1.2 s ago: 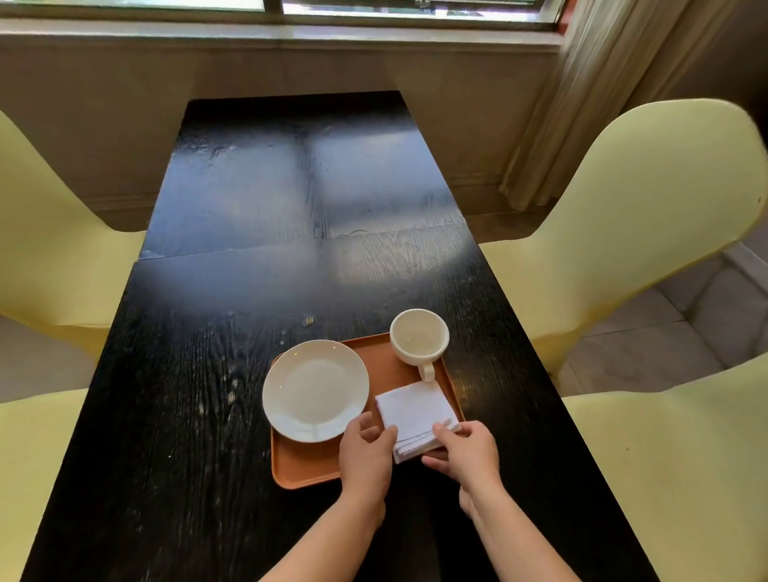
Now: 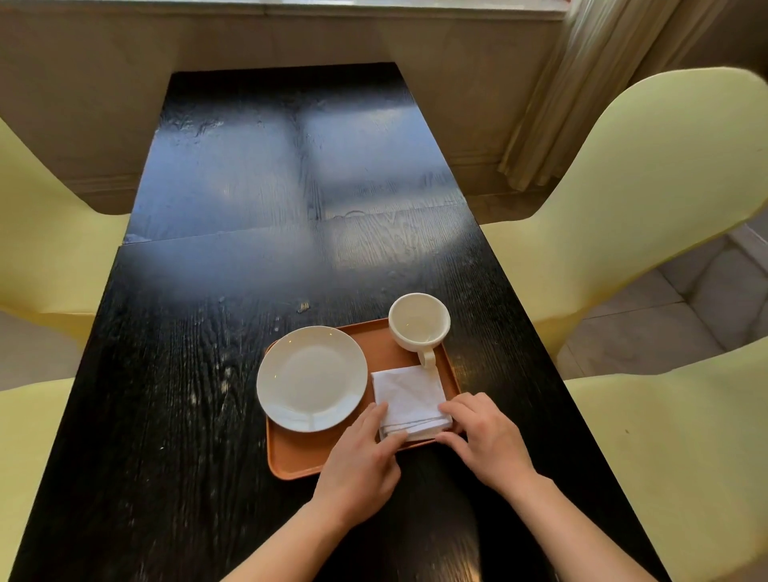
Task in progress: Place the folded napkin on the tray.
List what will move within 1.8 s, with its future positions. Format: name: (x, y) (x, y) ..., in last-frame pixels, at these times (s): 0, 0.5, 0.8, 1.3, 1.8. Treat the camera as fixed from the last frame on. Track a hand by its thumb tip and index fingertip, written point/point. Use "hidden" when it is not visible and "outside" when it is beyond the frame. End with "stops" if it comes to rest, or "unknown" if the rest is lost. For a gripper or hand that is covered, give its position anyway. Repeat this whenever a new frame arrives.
left hand: (395, 455)/(408, 426) (401, 470)/(409, 426) (406, 470)/(412, 425) (413, 459)/(411, 441) (426, 443)/(412, 423)
right hand: (437, 433)/(440, 406) (449, 411)/(443, 400) (451, 413)/(454, 394) (449, 415)/(447, 394) (434, 420)/(437, 377)

